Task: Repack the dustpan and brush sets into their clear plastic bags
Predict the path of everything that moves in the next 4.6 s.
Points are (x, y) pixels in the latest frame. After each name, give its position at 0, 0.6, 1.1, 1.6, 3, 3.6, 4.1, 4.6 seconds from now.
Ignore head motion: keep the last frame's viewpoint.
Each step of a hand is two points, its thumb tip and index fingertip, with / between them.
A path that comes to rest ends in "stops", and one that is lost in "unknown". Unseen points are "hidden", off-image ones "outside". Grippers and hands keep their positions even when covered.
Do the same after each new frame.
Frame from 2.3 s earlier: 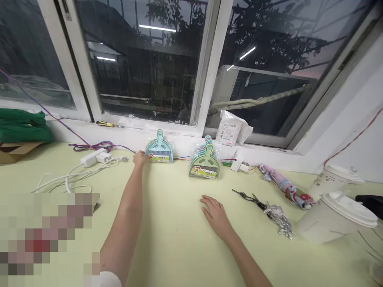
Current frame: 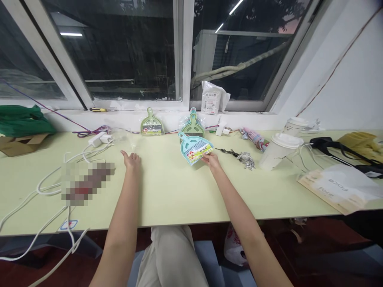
light blue dustpan: (194, 148) (179, 158) (185, 163) (182, 160) (200, 166) (201, 163) (176, 154) (170, 152)
light blue hand brush: (193, 146) (178, 156) (186, 162) (202, 155) (199, 166) (198, 164) (176, 152) (170, 150)
colorful label card of blue set: (199, 152) (187, 163) (228, 155) (228, 155) (228, 155) (228, 155) (223, 154) (197, 159)
left hand: (123, 148)/(130, 151) (173, 152)/(175, 153) (177, 153)/(181, 156) (172, 151)/(175, 155) (181, 166)/(185, 162) (184, 160)/(180, 150) (173, 155)/(170, 150) (167, 154)/(163, 148)
right hand: (201, 154)/(204, 152) (188, 161)/(189, 163) (200, 150)/(198, 155) (206, 146)/(199, 152) (193, 165)/(192, 162) (193, 158)/(193, 157) (216, 159)/(210, 154) (196, 162)/(194, 159)

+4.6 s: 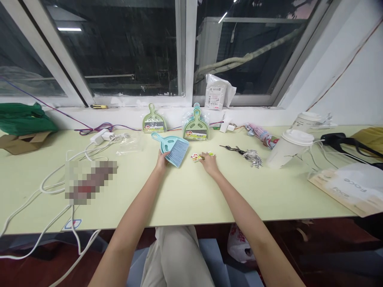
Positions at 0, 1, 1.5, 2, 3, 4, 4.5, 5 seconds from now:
light blue dustpan: (174, 149) (185, 152) (187, 152) (190, 151) (189, 161) (183, 160) (187, 151) (192, 151)
light blue hand brush: (173, 147) (183, 150) (185, 150) (189, 149) (186, 159) (181, 158) (186, 148) (191, 149)
colorful label card of blue set: (202, 156) (189, 157) (190, 157) (194, 155) (193, 161) (186, 162) (191, 154) (196, 155)
clear plastic bag of blue set: (129, 144) (129, 144) (129, 144) (134, 145) (159, 147) (160, 151) (154, 146) (159, 150)
left hand: (170, 152)/(166, 145) (184, 160)/(180, 151) (184, 159)/(183, 151) (138, 151)/(139, 150) (159, 157)/(161, 159) (168, 156)/(171, 156) (164, 148)/(142, 145) (157, 146)/(154, 140)
right hand: (200, 160)/(198, 157) (189, 162)/(186, 154) (191, 157)/(195, 154) (196, 156)/(199, 152) (196, 161)/(197, 155) (189, 162)/(192, 158) (193, 155)/(196, 153) (197, 155)/(200, 152)

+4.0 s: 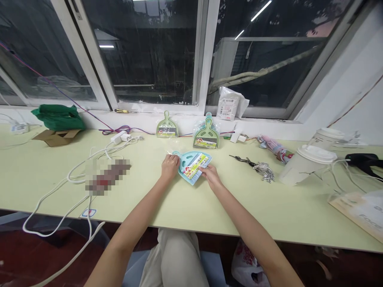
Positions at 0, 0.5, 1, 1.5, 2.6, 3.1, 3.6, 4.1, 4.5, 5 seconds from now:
light blue dustpan: (193, 165) (197, 157) (202, 157) (195, 159) (201, 155) (200, 154) (196, 153) (199, 152) (199, 153) (194, 154)
light blue hand brush: (191, 163) (196, 154) (201, 155) (193, 156) (199, 153) (199, 152) (195, 150) (198, 150) (198, 150) (194, 151)
colorful label card of blue set: (196, 167) (201, 160) (205, 161) (199, 162) (202, 159) (200, 163) (198, 159) (200, 158) (202, 158) (195, 159)
clear plastic bag of blue set: (172, 155) (168, 149) (172, 153) (170, 148) (197, 155) (197, 153) (195, 153) (198, 152) (198, 153) (194, 154)
left hand: (179, 160)/(181, 160) (175, 152)/(157, 147) (169, 150)/(167, 144) (178, 155)/(177, 147) (197, 163)/(197, 159) (196, 163)/(192, 155) (193, 162)/(189, 152) (193, 160)/(192, 155) (194, 162)/(192, 156) (189, 161)/(187, 154)
right hand: (197, 168)/(201, 164) (202, 161)/(206, 160) (206, 162)/(210, 160) (201, 163)/(203, 160) (204, 160)/(208, 158) (211, 156)/(211, 158) (204, 159)/(207, 157) (204, 160)/(208, 158) (205, 160)/(208, 157) (206, 162)/(208, 167)

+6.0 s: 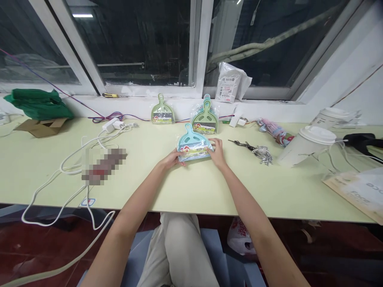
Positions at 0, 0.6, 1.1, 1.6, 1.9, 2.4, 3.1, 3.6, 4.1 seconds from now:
light blue dustpan: (193, 146) (201, 136) (202, 120) stops
light blue hand brush: (193, 143) (202, 135) (202, 119) stops
colorful label card of blue set: (193, 151) (200, 145) (201, 131) (202, 132) stops
clear plastic bag of blue set: (193, 146) (202, 136) (202, 119) stops
light green dustpan: (162, 113) (162, 113) (162, 113) (162, 113) (162, 113) (162, 112) (159, 130) (195, 136) (198, 142)
green hand brush with gray bristles: (162, 112) (162, 112) (162, 112) (162, 112) (162, 112) (162, 110) (158, 128) (193, 134) (196, 141)
colorful label card of green set: (162, 119) (162, 119) (162, 119) (162, 119) (162, 119) (162, 118) (161, 133) (198, 142) (201, 149)
clear plastic bag of green set: (162, 112) (162, 112) (162, 112) (162, 112) (162, 112) (162, 111) (159, 130) (196, 137) (198, 142)
left hand: (187, 153)/(188, 148) (190, 143)/(188, 141) (193, 129)/(188, 124) (189, 129)/(183, 127) (172, 136)/(169, 132) (154, 116)/(145, 113) (151, 134)/(153, 134) (189, 143)/(186, 139) (193, 149)/(191, 142)
right hand: (206, 147)/(208, 140) (213, 141)/(214, 139) (209, 126)/(218, 117) (210, 131)/(212, 127) (193, 159)/(192, 161) (188, 162)/(188, 162) (191, 161)/(191, 163) (214, 142)/(214, 143) (209, 146)/(210, 147)

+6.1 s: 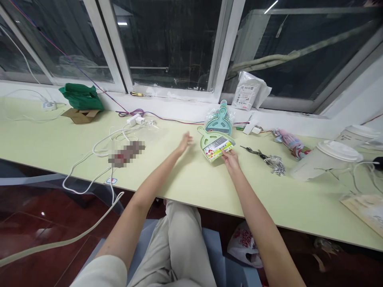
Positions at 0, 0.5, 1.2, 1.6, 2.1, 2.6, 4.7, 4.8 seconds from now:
light green dustpan: (215, 145) (203, 149) (205, 156) (192, 152) (191, 154) (214, 163) (196, 144) (200, 146)
green hand brush with gray bristles: (214, 143) (202, 149) (209, 156) (231, 157) (237, 163) (217, 168) (196, 143) (200, 145)
colorful label card of green set: (218, 149) (253, 151) (260, 161) (260, 161) (260, 161) (260, 161) (219, 149) (216, 145)
right hand: (220, 151)/(224, 148) (253, 145)/(245, 153) (212, 149)/(212, 151) (236, 148)/(233, 152) (231, 159)/(234, 157) (216, 158)/(218, 154) (221, 151)/(220, 148) (217, 148)/(216, 142)

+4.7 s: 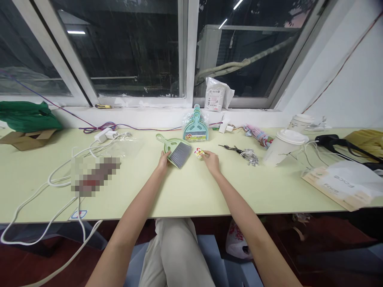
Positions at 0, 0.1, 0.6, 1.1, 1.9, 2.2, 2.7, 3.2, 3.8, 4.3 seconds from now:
light green dustpan: (177, 151) (180, 153) (184, 152) (189, 151) (189, 156) (186, 158) (188, 151) (189, 147) stops
green hand brush with gray bristles: (177, 151) (180, 153) (182, 150) (187, 149) (187, 153) (184, 157) (187, 149) (188, 145) stops
colorful label card of green set: (199, 153) (195, 151) (187, 157) (192, 155) (192, 158) (190, 160) (191, 154) (193, 151) stops
clear plastic bag of green set: (126, 147) (126, 147) (126, 147) (126, 147) (154, 155) (154, 148) (164, 142) (177, 141) (181, 141) (189, 146)
left hand: (171, 151)/(169, 150) (175, 150)/(174, 151) (184, 157)/(177, 150) (165, 148)/(162, 143) (169, 157)/(164, 155) (158, 158)/(161, 156) (174, 151)/(174, 148) (183, 152)/(176, 143) (185, 153)/(186, 149) (184, 151)/(183, 147)
right hand: (202, 155)/(201, 152) (197, 153)/(195, 147) (189, 158)/(192, 151) (193, 158)/(196, 155) (194, 159)/(196, 155) (192, 161)/(194, 158) (191, 156)/(194, 153) (194, 154)/(199, 148) (193, 153)/(197, 150) (194, 154)/(197, 151)

